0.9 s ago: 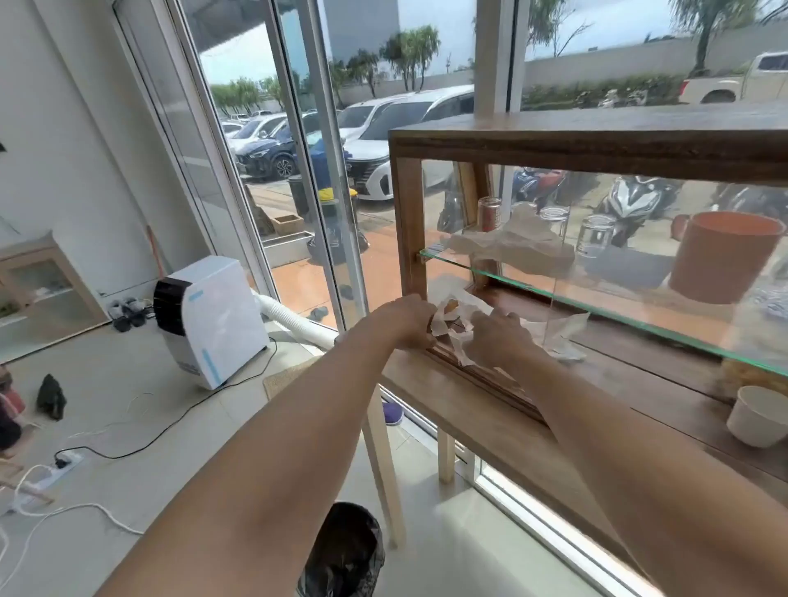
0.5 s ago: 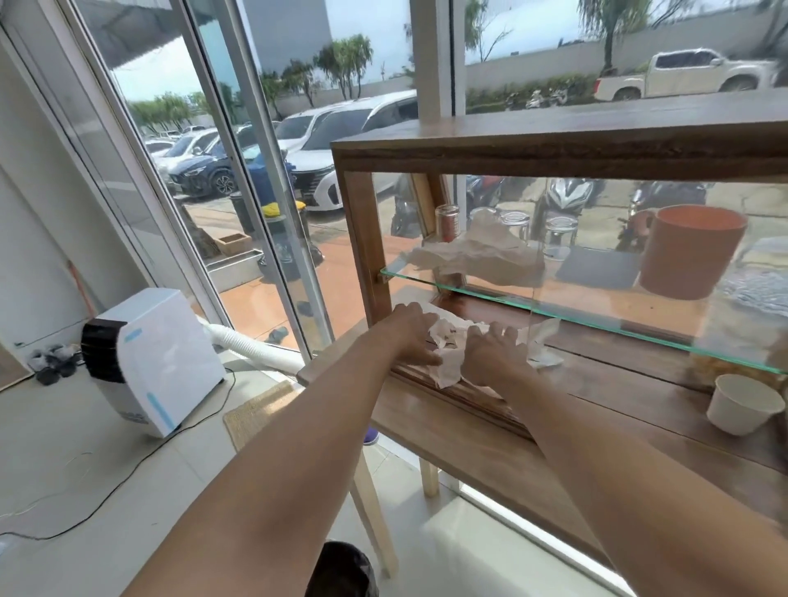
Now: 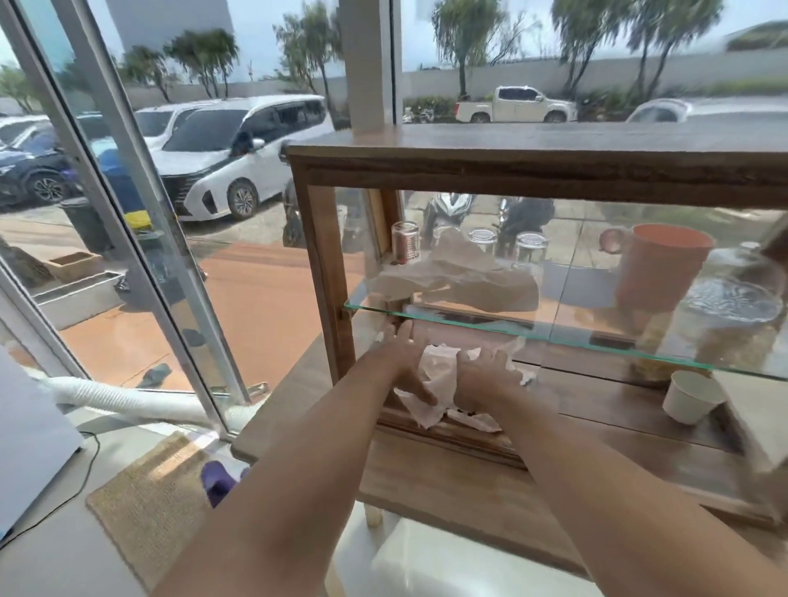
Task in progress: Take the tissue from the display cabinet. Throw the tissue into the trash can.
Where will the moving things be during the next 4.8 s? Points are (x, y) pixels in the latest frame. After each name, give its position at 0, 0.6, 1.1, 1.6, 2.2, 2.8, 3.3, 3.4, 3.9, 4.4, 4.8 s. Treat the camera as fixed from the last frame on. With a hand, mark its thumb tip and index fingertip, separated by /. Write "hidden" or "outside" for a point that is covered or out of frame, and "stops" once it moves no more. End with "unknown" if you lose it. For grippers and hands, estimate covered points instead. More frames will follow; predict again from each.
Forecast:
crumpled white tissue: (443, 375) (427, 366) (422, 355) (400, 356) (293, 409) (302, 462) (221, 455) (185, 468) outside outside outside
left hand: (432, 403)/(424, 330) (392, 344)/(399, 349) (391, 345)/(395, 346) (366, 363)/(372, 369) (249, 418)/(255, 427) (258, 466)/(268, 466) (192, 468)/(197, 478) (153, 486)/(162, 494) outside outside outside
right hand: (467, 393)/(465, 358) (456, 373)/(457, 369) (461, 360)/(457, 356) (439, 363)/(427, 357) (334, 400)/(321, 404) (339, 450)/(333, 453) (253, 450)/(258, 453) (228, 460)/(227, 462) (195, 578)/(190, 579) outside outside

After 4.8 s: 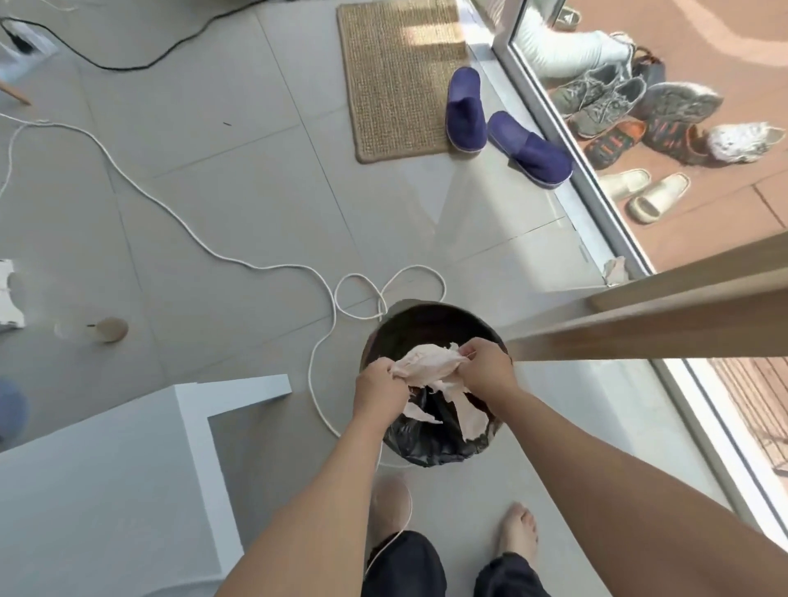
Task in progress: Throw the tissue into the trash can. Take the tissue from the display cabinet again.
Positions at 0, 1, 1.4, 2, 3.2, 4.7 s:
crumpled white tissue: (428, 367) (437, 389) stops
left hand: (395, 377)/(399, 384) (445, 231)/(416, 279) unknown
right hand: (464, 365)/(455, 357) (544, 262)/(561, 298) unknown

